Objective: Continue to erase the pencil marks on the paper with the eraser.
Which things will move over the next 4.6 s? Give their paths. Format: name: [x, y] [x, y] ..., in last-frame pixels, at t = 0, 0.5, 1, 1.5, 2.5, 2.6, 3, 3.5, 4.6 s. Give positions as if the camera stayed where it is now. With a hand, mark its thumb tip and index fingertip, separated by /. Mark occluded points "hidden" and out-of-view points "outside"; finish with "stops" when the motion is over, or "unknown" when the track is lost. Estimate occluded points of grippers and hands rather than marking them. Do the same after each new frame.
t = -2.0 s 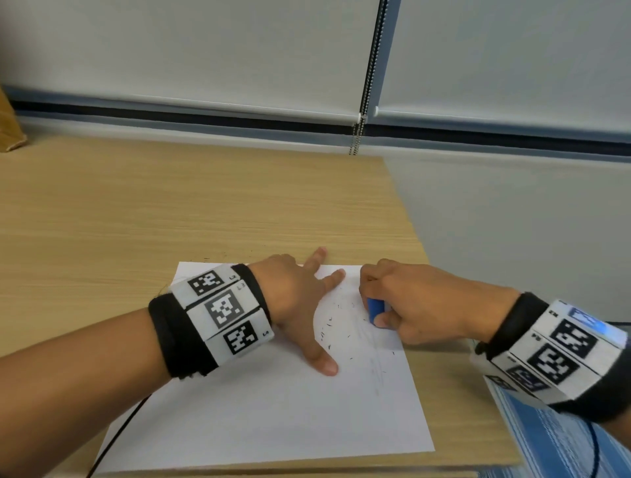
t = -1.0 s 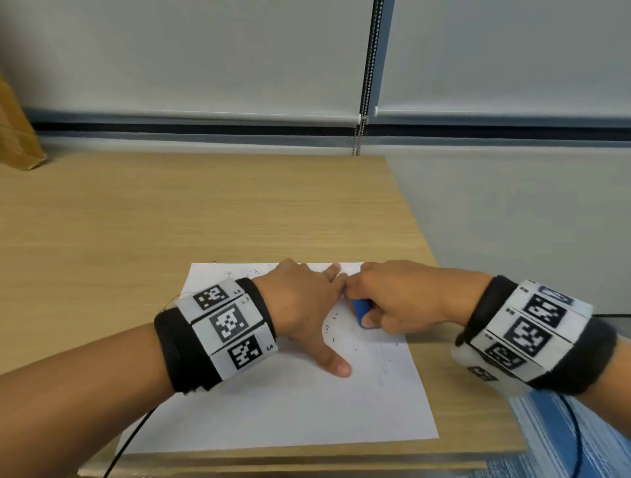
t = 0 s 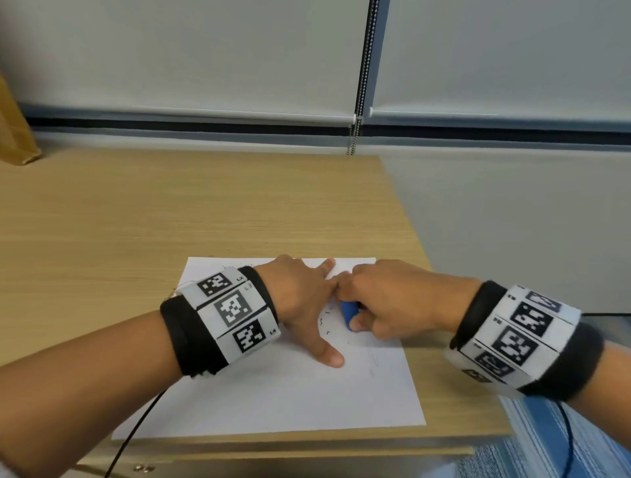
blue eraser: [349, 312] [358, 305] [365, 309] [368, 323] [374, 323] [373, 320] [365, 320] [370, 337] [384, 296]
left hand: [339, 366]/[352, 278] [340, 367]/[354, 280] [340, 367]/[361, 279] [339, 368]/[360, 276] [343, 369]/[363, 276] [349, 381]/[364, 277] [349, 386]/[363, 278] [351, 382]/[367, 277] [345, 384]/[342, 270]
right hand: [350, 322]/[354, 318] [359, 314]/[359, 310] [367, 317]/[372, 317] [373, 329]/[381, 330] [372, 327]/[384, 327] [371, 325]/[380, 325] [363, 332]/[369, 327] [362, 348]/[370, 339] [376, 305]/[383, 309]

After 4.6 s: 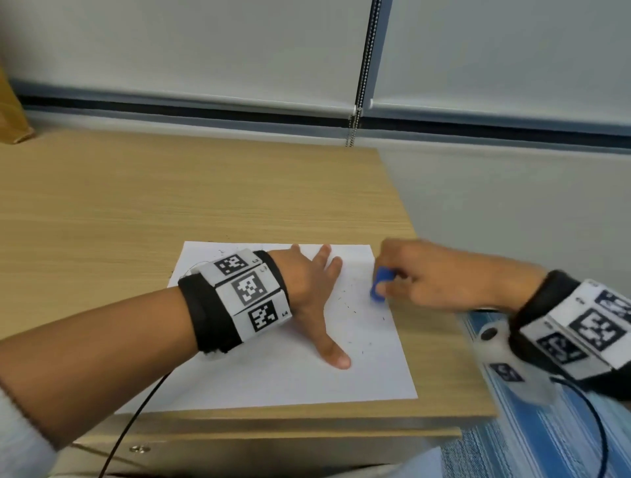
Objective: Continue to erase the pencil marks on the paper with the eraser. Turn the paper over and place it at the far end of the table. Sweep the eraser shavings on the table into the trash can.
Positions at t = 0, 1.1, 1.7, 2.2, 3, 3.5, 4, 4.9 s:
white sheet of paper: [275, 317] [275, 317] [271, 299] [246, 232] [232, 138] [273, 146] [267, 179] [271, 184]
blue eraser: [382, 283] [382, 250] [382, 250] [382, 250] [382, 250] [369, 241] [315, 190] [314, 192]
dark eraser shavings: [353, 310] [353, 310] [353, 310] [235, 240] [217, 262] [217, 262] [217, 262] hidden
left hand: [342, 366]/[340, 258] [276, 284]/[270, 210] [170, 249]/[157, 215] [130, 172]/[135, 178] [104, 71]/[105, 84] [196, 81]/[189, 86] [212, 130]/[208, 134] unknown
right hand: [374, 290]/[380, 295] [358, 244]/[360, 232] [321, 248]/[324, 236] [315, 180]/[310, 157] [332, 119]/[341, 78] [373, 242]/[370, 239] [318, 183]/[314, 183] unknown

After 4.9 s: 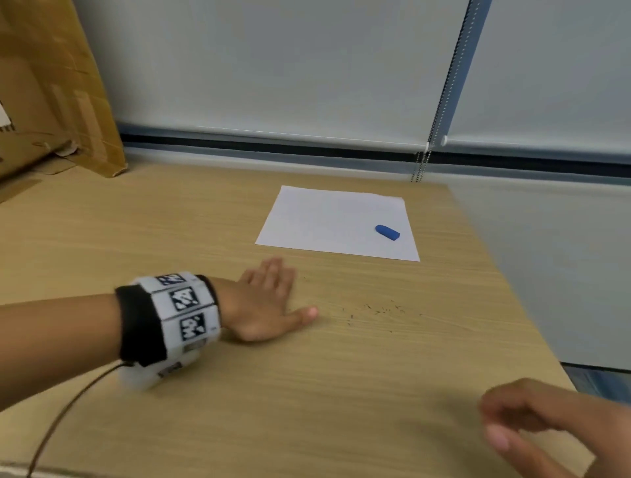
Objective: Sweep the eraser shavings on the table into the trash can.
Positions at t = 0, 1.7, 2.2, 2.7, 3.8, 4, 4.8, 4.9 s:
dark eraser shavings: hidden [401, 308] [371, 322] [371, 322] [492, 353] [477, 352] [477, 352] [487, 351]

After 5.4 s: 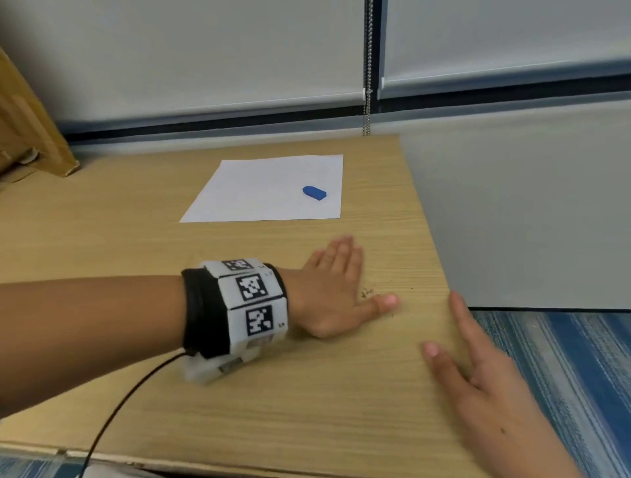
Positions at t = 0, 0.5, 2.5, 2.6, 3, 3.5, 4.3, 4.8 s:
brown trash can: hidden hidden [457, 384] [469, 375] [550, 333] [574, 336] [580, 329] [558, 325]
left hand: [394, 302]/[358, 251] [324, 352]/[270, 289] unknown
right hand: [419, 344]/[450, 284] [424, 347]/[450, 283] [487, 381]/[495, 383] [497, 364]/[506, 363] [592, 308]/[602, 302] [612, 303]/[625, 296] [613, 299]/outside [626, 303]/[607, 276]

